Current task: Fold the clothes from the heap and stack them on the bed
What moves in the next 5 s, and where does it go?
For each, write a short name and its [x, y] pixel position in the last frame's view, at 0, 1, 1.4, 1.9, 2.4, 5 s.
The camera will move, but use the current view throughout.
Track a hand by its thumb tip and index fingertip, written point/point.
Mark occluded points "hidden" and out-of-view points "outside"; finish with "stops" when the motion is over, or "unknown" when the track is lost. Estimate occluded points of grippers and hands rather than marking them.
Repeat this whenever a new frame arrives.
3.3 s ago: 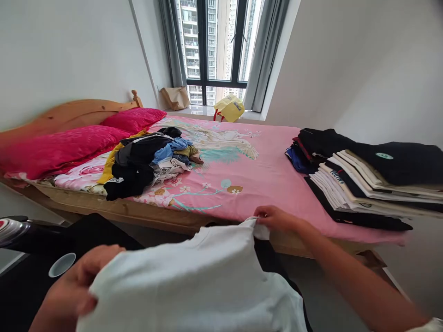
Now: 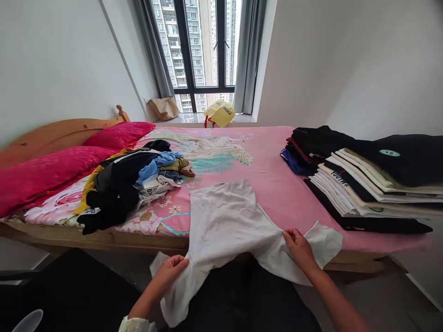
white long-sleeved shirt: [225, 226] [251, 228] [248, 229] [249, 229] [295, 296] [247, 206]
left hand: [189, 257]/[186, 265] [304, 266]/[303, 264] [218, 252]/[211, 250] [216, 247]/[210, 246] outside/[234, 313] [199, 236]/[205, 231]
right hand: [284, 232]/[284, 235] [255, 192]/[256, 184] [297, 282]/[303, 272] [307, 267]/[298, 250] [414, 324]/[419, 327] [293, 240]/[278, 233]

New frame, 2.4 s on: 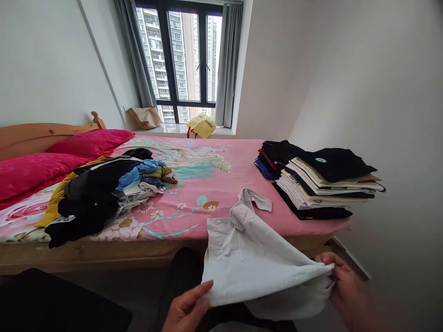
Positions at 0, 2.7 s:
white long-sleeved shirt: [256, 263] [226, 206]
left hand: [208, 303]/[212, 287] [182, 236]/[188, 232]
right hand: [325, 266]/[328, 268] [262, 231]/[251, 227]

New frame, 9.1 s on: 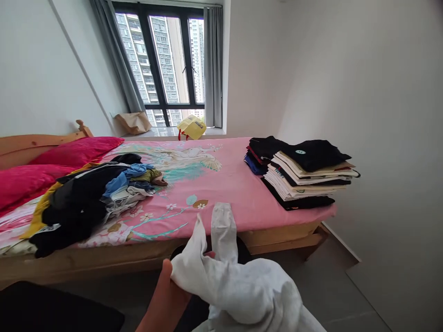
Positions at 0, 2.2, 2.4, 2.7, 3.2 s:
white long-sleeved shirt: [239, 288] [236, 289] [257, 301] [273, 292] [288, 284]
left hand: [170, 255]/[200, 248] [224, 264]/[228, 254] [235, 270]/[242, 251] [203, 284]/[218, 259] [216, 281]/[222, 280]

